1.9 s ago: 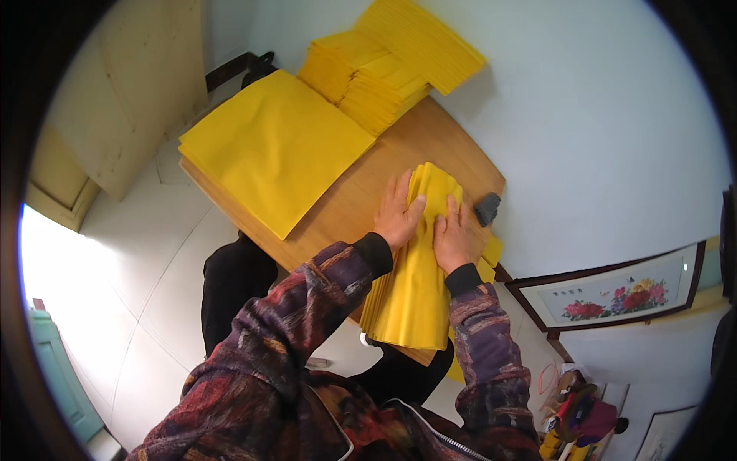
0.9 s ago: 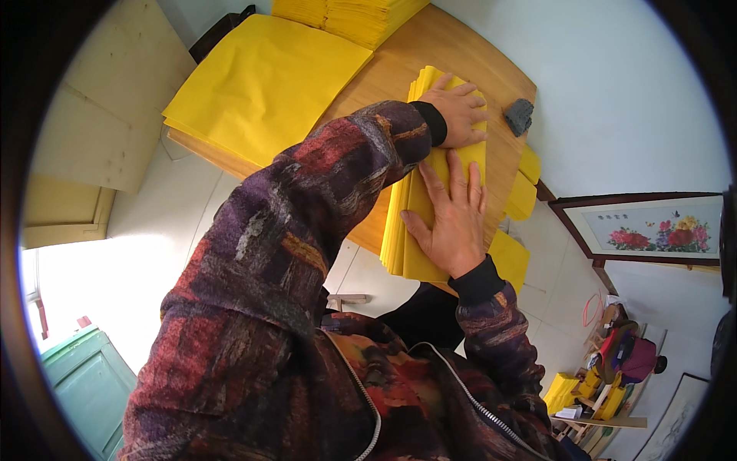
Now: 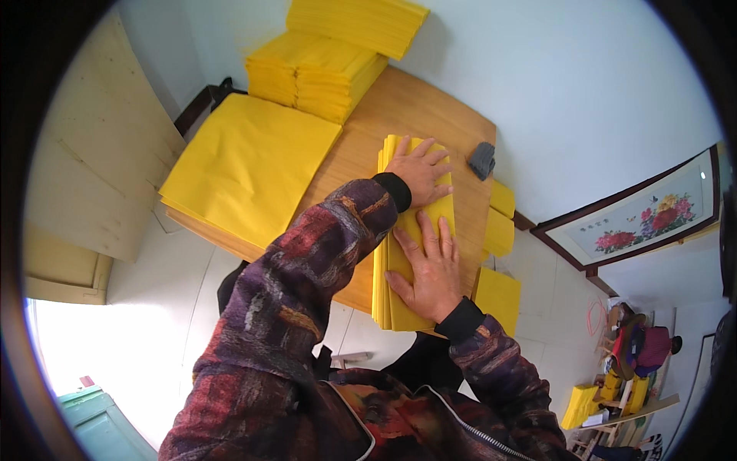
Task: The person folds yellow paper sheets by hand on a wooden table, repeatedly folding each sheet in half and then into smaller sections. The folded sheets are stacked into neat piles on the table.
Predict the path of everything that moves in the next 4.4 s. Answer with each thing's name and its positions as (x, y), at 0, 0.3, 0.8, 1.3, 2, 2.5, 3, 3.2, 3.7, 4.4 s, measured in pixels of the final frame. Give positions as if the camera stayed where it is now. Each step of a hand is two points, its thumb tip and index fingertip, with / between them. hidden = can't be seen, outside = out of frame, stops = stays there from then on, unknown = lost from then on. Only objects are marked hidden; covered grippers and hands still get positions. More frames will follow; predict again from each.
left hand: (448, 188)/(448, 163) (425, 195)/(408, 152) (421, 192)/(391, 172) (417, 165)/(384, 151) (421, 150)/(398, 148) (361, 165)/(365, 166) (474, 244)/(466, 201) (458, 245)/(442, 206) (443, 245)/(431, 202) (437, 245)/(423, 199)
right hand: (389, 273)/(400, 229) (399, 263)/(411, 221) (452, 230)/(459, 205) (459, 216)/(456, 201) (476, 176)/(446, 173) (483, 189)/(452, 186) (479, 217)/(451, 214) (470, 217)/(443, 215) (463, 208)/(437, 220) (456, 200)/(433, 210)

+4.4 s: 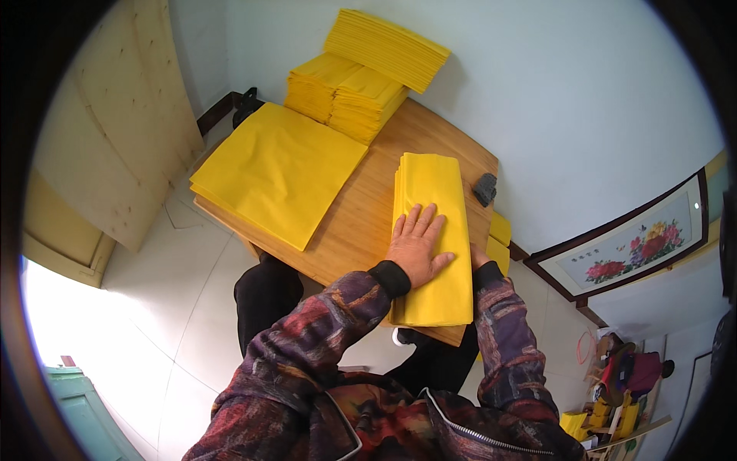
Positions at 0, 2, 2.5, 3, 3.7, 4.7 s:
bundle of folded yellow paper sheets: (433, 239) (404, 236) (399, 237) (402, 235) (399, 234) (421, 246)
left hand: (448, 256)/(438, 216) (365, 207)/(379, 196) (367, 217)/(378, 204) (372, 207)/(387, 200) (423, 223)/(400, 190) (438, 227)/(419, 189)
right hand: (463, 221)/(441, 229) (444, 229)/(436, 213) (440, 234)/(427, 224) (419, 243)/(428, 224) (405, 224)/(406, 210) (464, 249)/(451, 237)

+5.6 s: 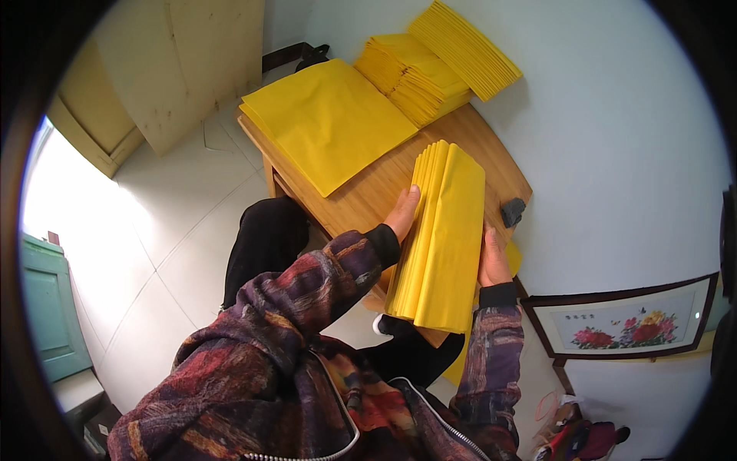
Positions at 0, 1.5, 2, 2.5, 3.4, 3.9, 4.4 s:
left hand: (412, 185)/(426, 191) (439, 194)/(435, 198) (427, 192)/(430, 191) (445, 199)/(433, 185) unknown
right hand: (489, 229)/(472, 220) (498, 220)/(470, 221) (493, 221)/(477, 218) (468, 201)/(477, 188) (484, 206)/(498, 203) (491, 204)/(493, 209) (492, 212)/(488, 219)

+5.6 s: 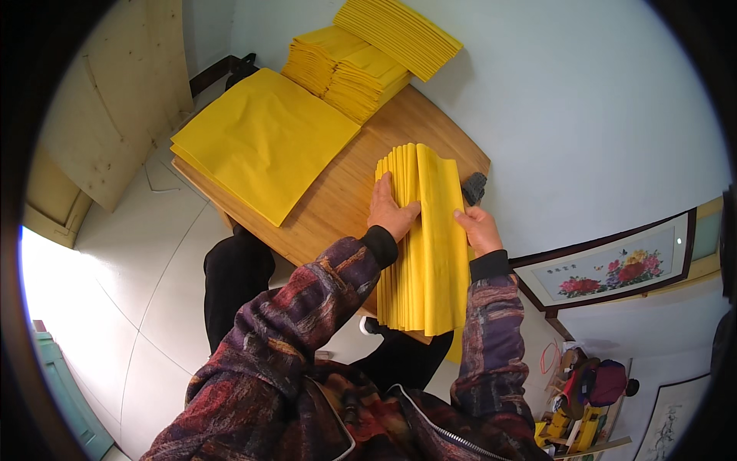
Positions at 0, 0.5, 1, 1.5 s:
left hand: (418, 202)/(386, 175) (416, 200)/(387, 175) (415, 195)/(387, 176) (411, 186)/(387, 175)

